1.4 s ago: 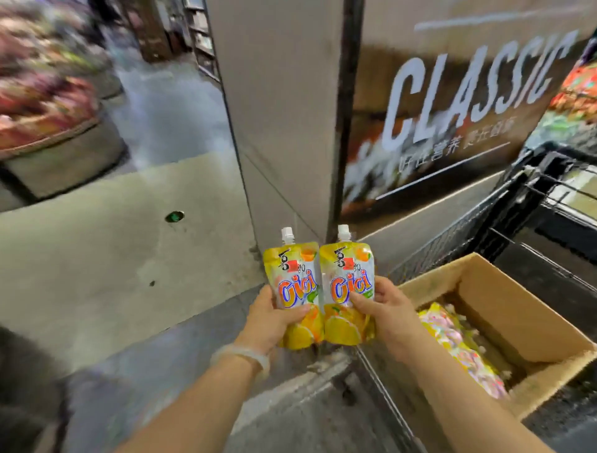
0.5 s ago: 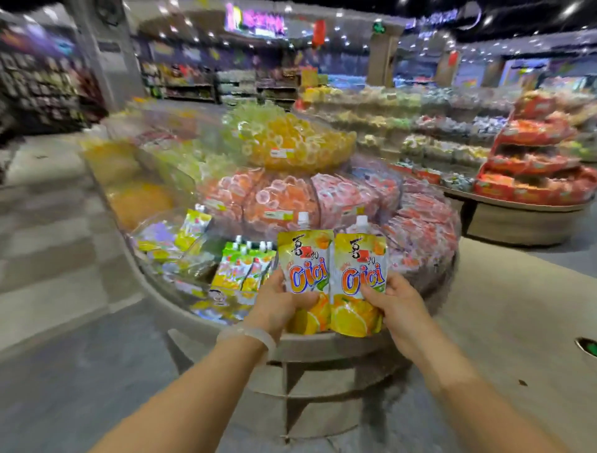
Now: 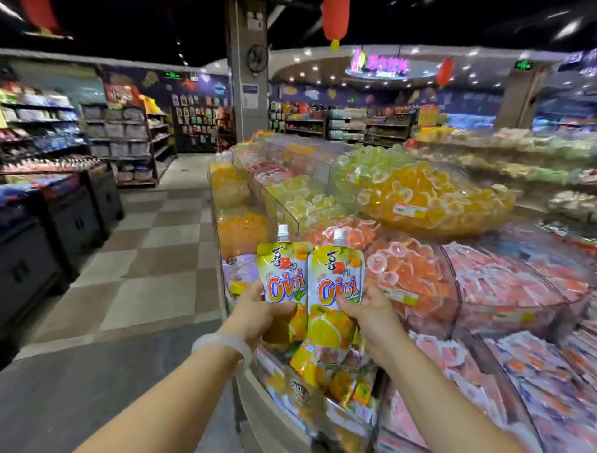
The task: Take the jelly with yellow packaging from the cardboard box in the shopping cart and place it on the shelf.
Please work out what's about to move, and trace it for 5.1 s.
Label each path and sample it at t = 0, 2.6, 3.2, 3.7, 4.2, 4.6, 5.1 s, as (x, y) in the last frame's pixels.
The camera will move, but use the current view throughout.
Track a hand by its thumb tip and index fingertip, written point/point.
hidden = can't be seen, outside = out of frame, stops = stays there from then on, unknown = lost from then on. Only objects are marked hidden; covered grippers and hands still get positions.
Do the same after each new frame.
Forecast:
yellow jelly pouch: (285, 289) (281, 273) (280, 266) (278, 269) (279, 257) (269, 256) hidden
yellow jelly pouch: (335, 293) (303, 284) (293, 281) (296, 289) (291, 277) hidden hidden
left hand: (294, 307)/(290, 287) (282, 283)/(285, 272) (289, 289)/(290, 278) (288, 296)/(294, 264) (291, 284)/(300, 255) (296, 277)/(308, 257) outside
right hand: (332, 298)/(337, 285) (294, 305)/(311, 277) (299, 283)/(313, 269) (306, 284)/(316, 282) (298, 274)/(308, 267) (309, 274)/(319, 265) outside

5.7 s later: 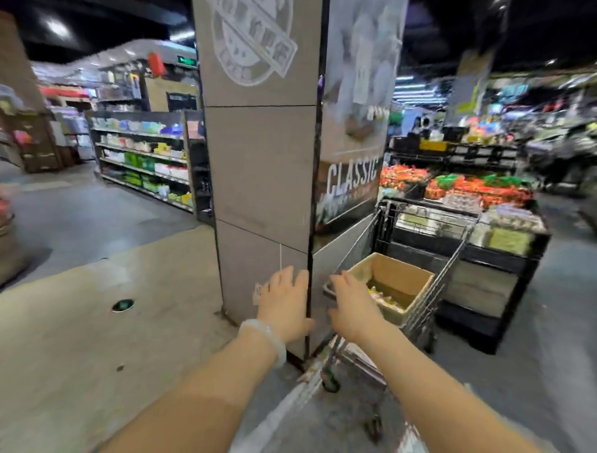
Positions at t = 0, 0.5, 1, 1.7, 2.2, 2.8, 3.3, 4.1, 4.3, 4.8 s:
yellow jelly pouch: hidden hidden (374, 299) (374, 299) (371, 297) (375, 275) (363, 248) (165, 335) outside hidden
yellow jelly pouch: hidden hidden (389, 310) (389, 310) (386, 307) (388, 286) (383, 250) (207, 310) (47, 450) hidden
left hand: (316, 318)/(304, 265) (375, 268)/(372, 244) (386, 254)/(383, 241) (375, 298)/(369, 290) (374, 304)/(368, 303) (376, 283)/(375, 279) (366, 258)/(364, 253) (183, 345)/(172, 331) outside unknown
right hand: (331, 308)/(331, 283) (396, 267)/(399, 254) (407, 255)/(409, 249) (389, 307)/(394, 305) (381, 309)/(387, 312) (384, 289)/(391, 289) (382, 254)/(383, 250) (207, 320)/(202, 303) outside/(18, 451) unknown

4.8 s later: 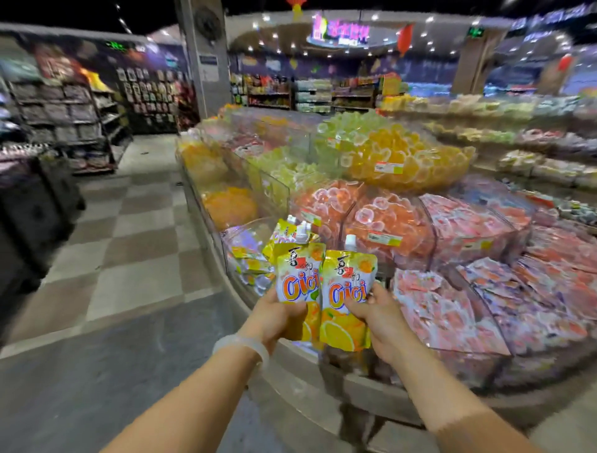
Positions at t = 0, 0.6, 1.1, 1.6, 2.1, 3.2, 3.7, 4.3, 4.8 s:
yellow jelly pouch: (299, 289) (256, 207) (268, 232) (273, 239) (269, 235) (278, 224) hidden hidden hidden
yellow jelly pouch: (347, 298) (286, 212) (282, 236) (278, 241) (274, 240) (280, 237) hidden hidden hidden
left hand: (305, 310)/(308, 295) (260, 217)/(256, 215) (267, 236)/(269, 231) (270, 249)/(269, 238) (258, 254)/(270, 225) (268, 240)/(282, 229) (332, 289)/(363, 272) outside unknown
right hand: (340, 302)/(345, 289) (286, 214)/(286, 207) (283, 237)/(287, 233) (283, 248)/(283, 247) (281, 248)/(281, 244) (281, 253)/(295, 239) (357, 311)/(385, 301) unknown

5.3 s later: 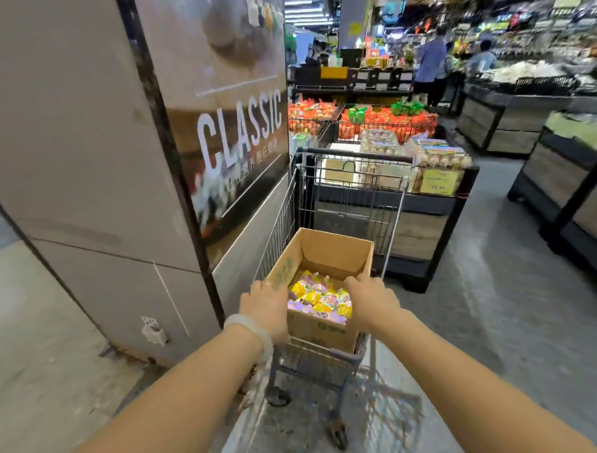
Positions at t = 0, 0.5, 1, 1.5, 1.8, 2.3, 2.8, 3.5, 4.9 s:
yellow jelly pouch: hidden (305, 282) (305, 282) (305, 283) (306, 287) (310, 269) (303, 234) (54, 371) hidden
yellow jelly pouch: hidden hidden (344, 282) (345, 299) (342, 299) (333, 270) (330, 227) (122, 315) hidden
left hand: (289, 330)/(286, 290) (299, 265)/(294, 247) (305, 288)/(303, 277) (316, 294)/(298, 279) (308, 285)/(299, 287) (312, 269)/(309, 267) (314, 241)/(305, 235) (106, 363)/(54, 363) unknown
right hand: (350, 313)/(347, 286) (333, 263)/(333, 250) (334, 291)/(339, 287) (334, 301)/(355, 300) (330, 300)/(345, 304) (326, 272)/(333, 271) (327, 234)/(333, 224) (121, 329)/(120, 293) unknown

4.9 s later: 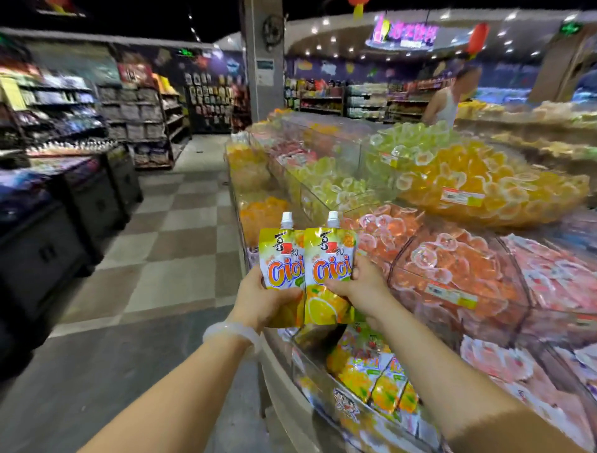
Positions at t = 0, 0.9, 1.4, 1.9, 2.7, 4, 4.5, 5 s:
yellow jelly pouch: (283, 275) (285, 244) (293, 258) (292, 253) (295, 253) hidden hidden hidden
yellow jelly pouch: (329, 274) (328, 258) (321, 277) (320, 277) (317, 268) hidden hidden hidden
left hand: (301, 294)/(287, 271) (287, 264)/(291, 248) (293, 275)/(297, 268) (295, 271)/(309, 251) (294, 285)/(320, 264) unknown
right hand: (323, 285)/(331, 265) (321, 256)/(339, 253) (319, 286)/(318, 278) (308, 286)/(335, 273) (304, 281)/(323, 267) unknown

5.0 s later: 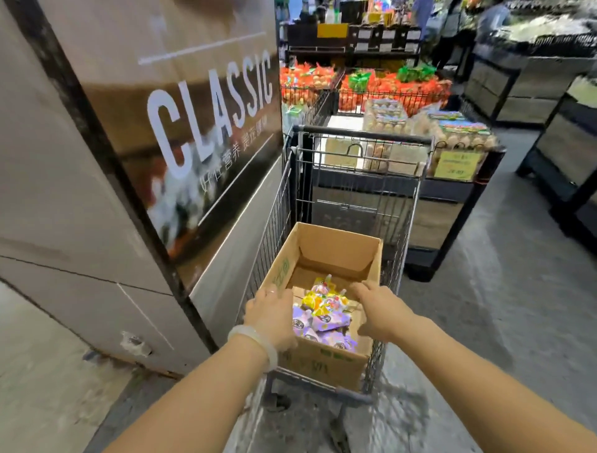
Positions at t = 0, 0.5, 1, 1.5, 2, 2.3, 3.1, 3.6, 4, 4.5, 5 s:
yellow jelly pouch: (316, 295) (316, 295) (321, 294) (313, 288) (311, 261) (304, 260) hidden hidden hidden hidden hidden
yellow jelly pouch: (332, 305) (332, 305) (331, 306) (327, 296) (335, 260) (337, 251) outside hidden hidden hidden hidden
left hand: (298, 338)/(289, 296) (304, 289)/(299, 275) (321, 296)/(307, 288) (319, 293)/(316, 288) (318, 264)/(314, 258) (321, 269)/(306, 260) unknown
right hand: (357, 330)/(350, 285) (336, 298)/(342, 287) (326, 304)/(337, 308) (322, 296)/(331, 293) (329, 263)/(335, 255) (331, 262)/(338, 246) outside unknown

